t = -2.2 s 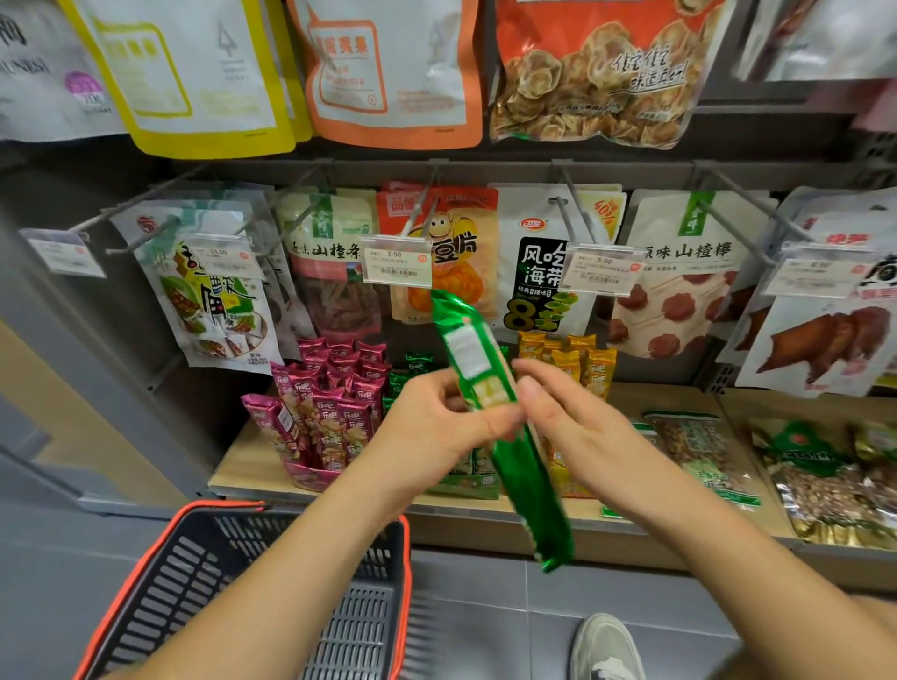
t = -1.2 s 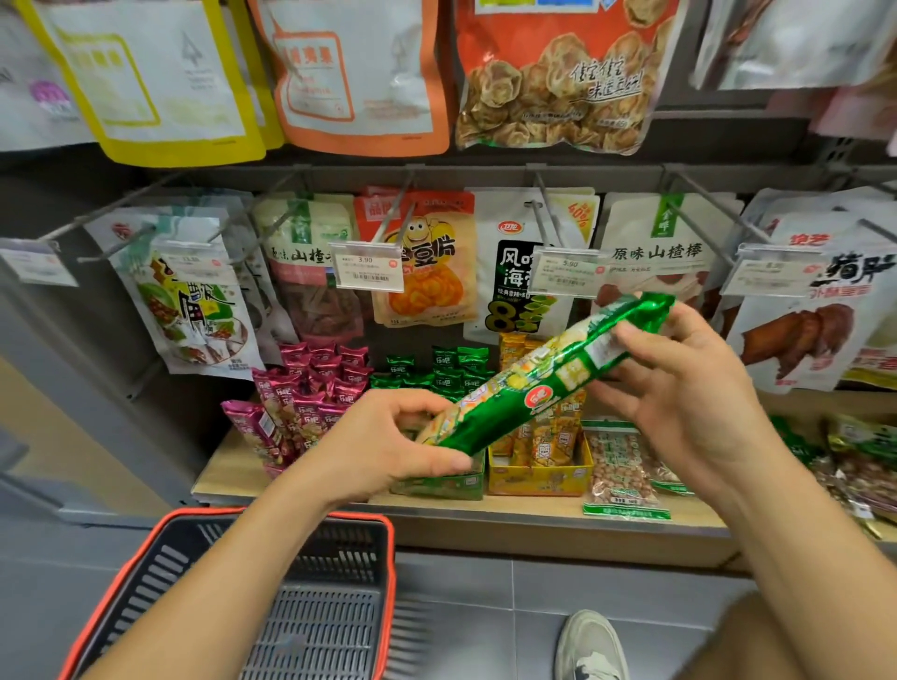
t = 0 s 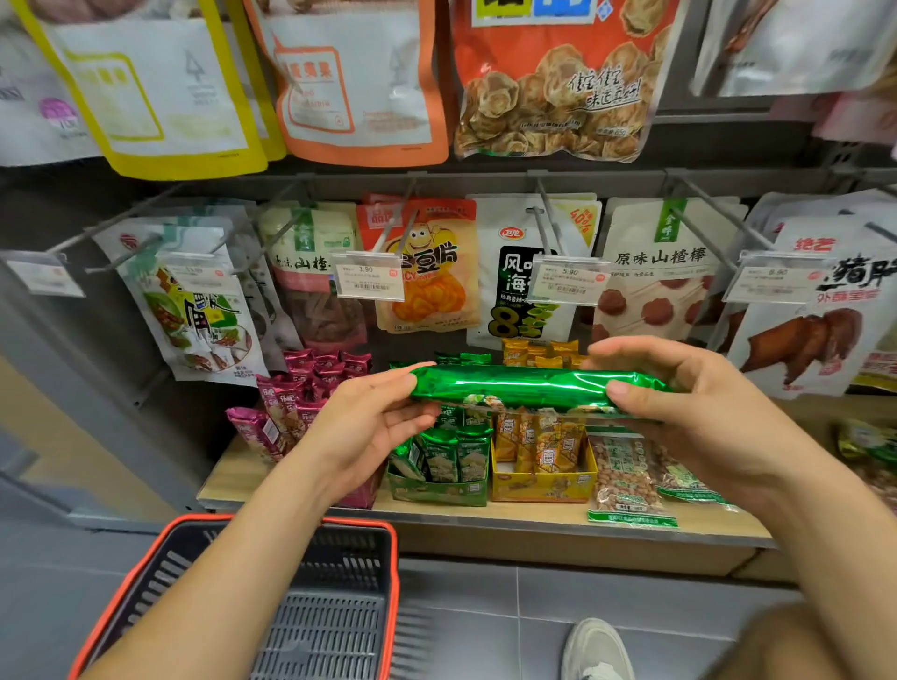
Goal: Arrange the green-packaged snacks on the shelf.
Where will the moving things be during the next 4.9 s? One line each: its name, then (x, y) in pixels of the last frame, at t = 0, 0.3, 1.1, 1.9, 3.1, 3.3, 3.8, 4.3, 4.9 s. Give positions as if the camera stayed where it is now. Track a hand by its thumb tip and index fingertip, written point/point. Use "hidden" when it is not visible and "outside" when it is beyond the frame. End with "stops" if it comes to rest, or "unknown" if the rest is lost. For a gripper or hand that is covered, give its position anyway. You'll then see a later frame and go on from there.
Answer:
long green snack packet: (535, 390) (561, 389) (493, 393) (482, 423) hidden hidden hidden hidden hidden
long green snack packet: hidden hidden hidden hidden (489, 436) (457, 489) (466, 500) (472, 505) (463, 480)
left hand: (414, 383)/(434, 368) (437, 376)/(454, 369) (469, 437)/(473, 418) (476, 431)/(482, 394) (441, 381)/(456, 370) (484, 429)/(486, 364) (422, 411)/(412, 378) (394, 391)/(399, 395) (382, 386)/(383, 394)
right hand: (606, 398)/(590, 357) (605, 435)/(585, 370) (529, 388)/(501, 337) (501, 422)/(475, 397) (522, 351)/(505, 341) (488, 380)/(495, 349) (420, 394)/(404, 436) (413, 407)/(413, 449) (388, 456)/(433, 422)

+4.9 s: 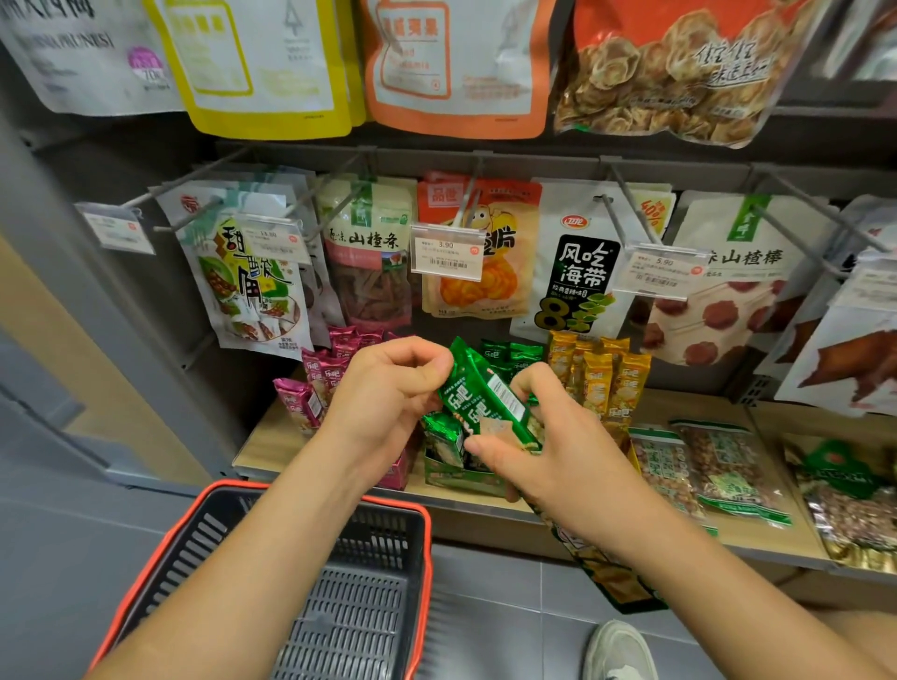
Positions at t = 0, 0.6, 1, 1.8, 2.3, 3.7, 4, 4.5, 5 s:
long green snack packet: (540, 470) (518, 432) (559, 496) (466, 408) (479, 387) (526, 392) (543, 385) (587, 409) (579, 373)
left hand: (453, 367)/(462, 374) (475, 375)/(473, 365) (458, 361)/(468, 359) (385, 325)/(396, 308) (392, 341)/(403, 340) (451, 369)/(439, 358) (496, 371)/(480, 344) (537, 408)/(556, 344) (524, 426)/(531, 374)
right hand: (462, 438)/(508, 408) (486, 425)/(503, 341) (480, 428)/(479, 400) (506, 450)/(488, 450) (567, 406)/(572, 368) (631, 397)/(646, 394) (658, 398)/(665, 395) (560, 401)/(559, 335) (567, 353)/(563, 321)

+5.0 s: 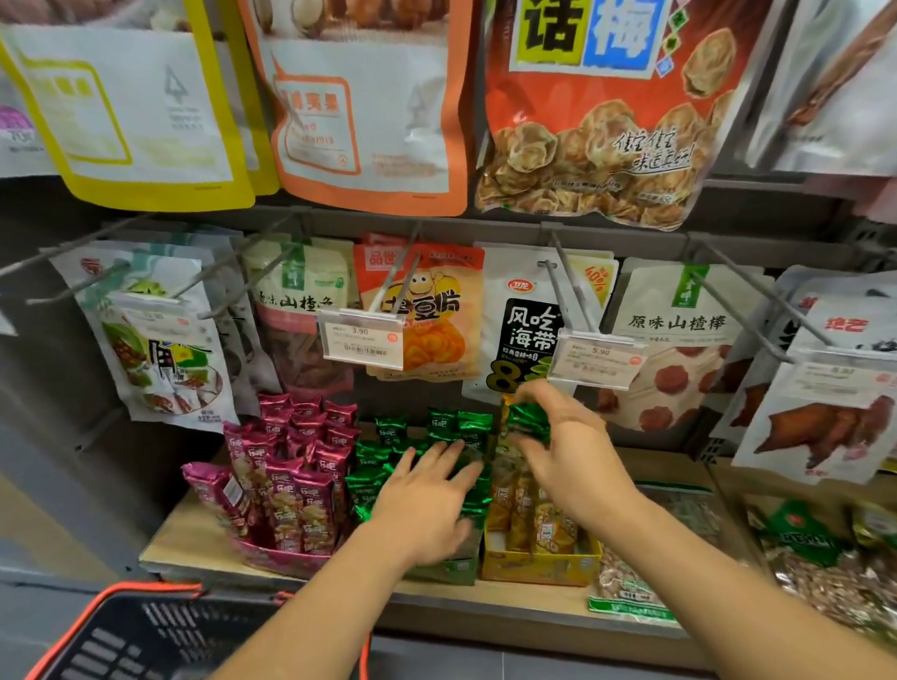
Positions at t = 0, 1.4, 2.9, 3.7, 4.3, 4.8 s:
long green snack packet: (526, 456) (480, 450) hidden hidden hidden hidden
long green snack packet: hidden hidden (516, 643) (502, 600) (511, 650) (469, 553)
left hand: (471, 511)/(480, 449) (488, 514)/(476, 452) (387, 471)/(395, 477) (405, 489)/(403, 482) (408, 524)/(415, 511) (404, 514)/(417, 489)
right hand: (512, 433)/(507, 398) (498, 427)/(491, 418) (445, 549)/(444, 547) (425, 563)/(429, 514) (414, 596)/(411, 541) (474, 567)/(476, 539)

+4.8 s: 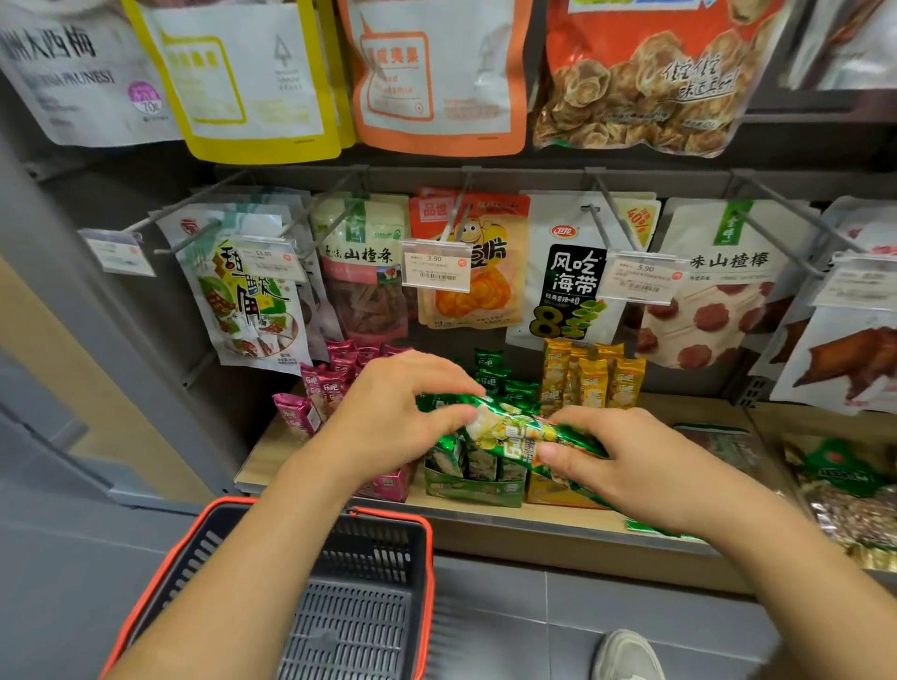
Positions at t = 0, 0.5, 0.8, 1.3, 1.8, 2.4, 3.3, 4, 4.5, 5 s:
long green snack packet: (530, 440) (539, 439) (530, 442) (523, 458) (514, 493) (514, 443) (566, 419) (620, 408) (575, 377) (538, 381)
left hand: (474, 411)/(484, 392) (493, 420)/(511, 402) (515, 439)/(529, 411) (529, 425)/(525, 398) (497, 397)/(520, 374) (441, 364)/(463, 342) (519, 416)/(537, 393) (563, 417)/(562, 394) (553, 439)/(534, 371) (540, 448)/(538, 396)
right hand: (536, 446)/(534, 435) (541, 458)/(528, 403) (548, 445)/(544, 403) (539, 421)/(547, 366) (507, 448)/(508, 380) (522, 444)/(499, 388) (596, 408)/(592, 388) (644, 356)/(642, 364) (603, 353)/(587, 339) (541, 360)/(547, 342)

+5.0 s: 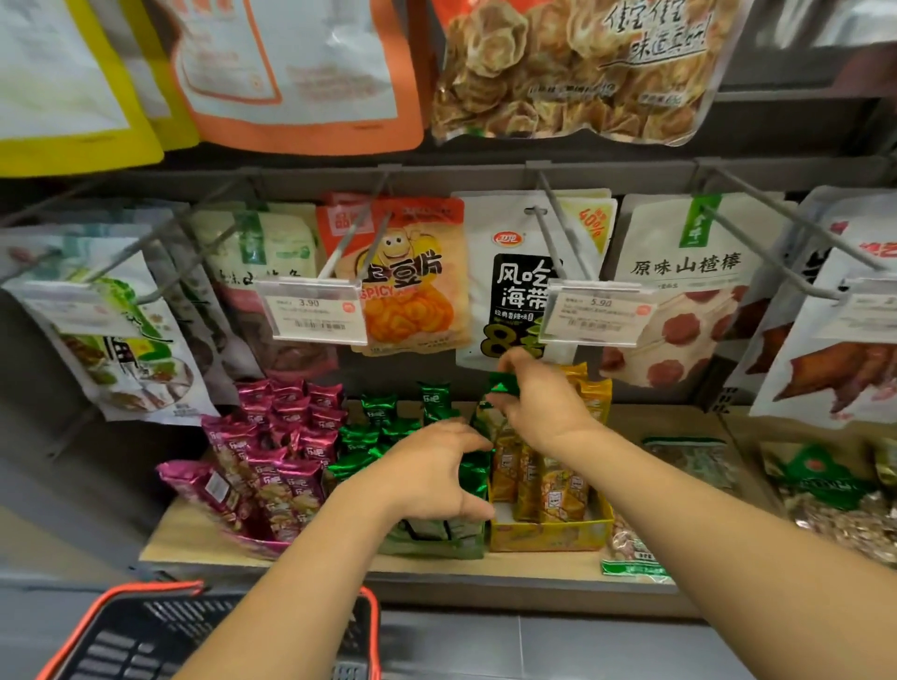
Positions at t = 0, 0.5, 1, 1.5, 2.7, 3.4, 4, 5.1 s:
long green snack packet: (489, 421) (470, 436) hidden hidden hidden hidden hidden hidden
long green snack packet: hidden hidden (425, 511) (356, 632) outside (472, 606) (471, 590) (408, 538)
left hand: (493, 507)/(491, 436) (430, 447)/(442, 439) (424, 487)/(431, 471) (291, 448)/(295, 462) (234, 539)/(295, 469) (319, 509)/(336, 490) (362, 544)/(391, 520) (374, 523)/(387, 489)
right hand: (490, 396)/(497, 371) (452, 415)/(467, 395) (451, 490)/(462, 478) (360, 464)/(355, 480) (311, 611)/(309, 583) (411, 604)/(411, 541) (419, 626)/(416, 558) (432, 519)/(458, 473)

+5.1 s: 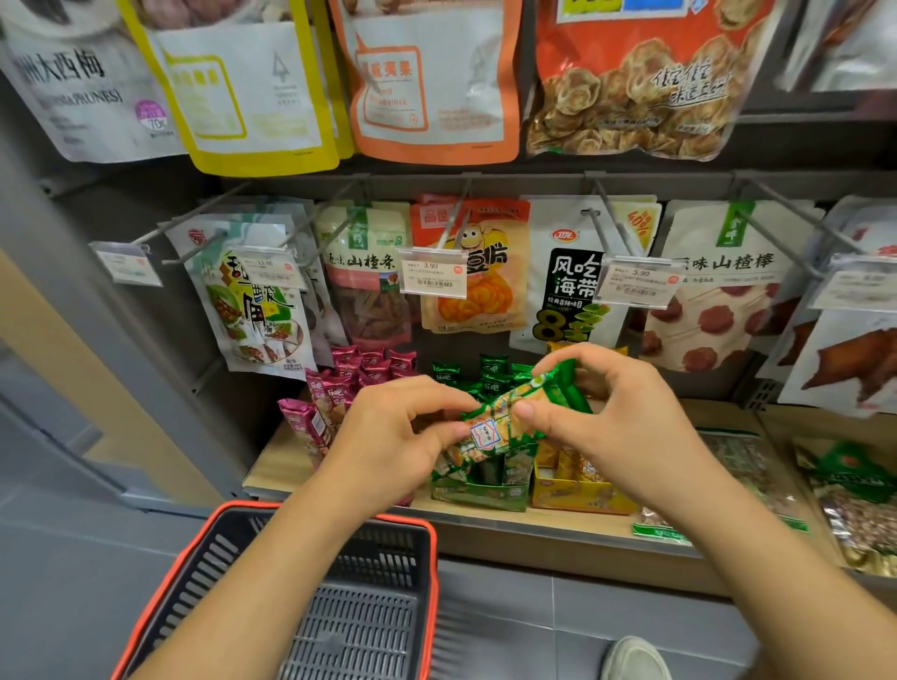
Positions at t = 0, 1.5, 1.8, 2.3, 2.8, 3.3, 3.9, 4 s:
long green snack packet: (493, 428) (478, 458) (502, 482) (476, 405) (525, 394) (516, 447) (468, 470) (470, 475)
left hand: (464, 425)/(476, 400) (404, 356)/(408, 332) (433, 385)/(445, 375) (343, 381)/(377, 377) (443, 391)/(462, 400) (496, 460)/(501, 427) (490, 443)/(503, 388) (476, 419)/(485, 370)
right hand: (515, 407)/(533, 380) (445, 471)/(442, 417) (449, 484)/(444, 434) (536, 416)/(518, 383) (591, 343)/(577, 322) (537, 386)/(544, 368) (509, 415)/(495, 400) (521, 405)/(514, 385)

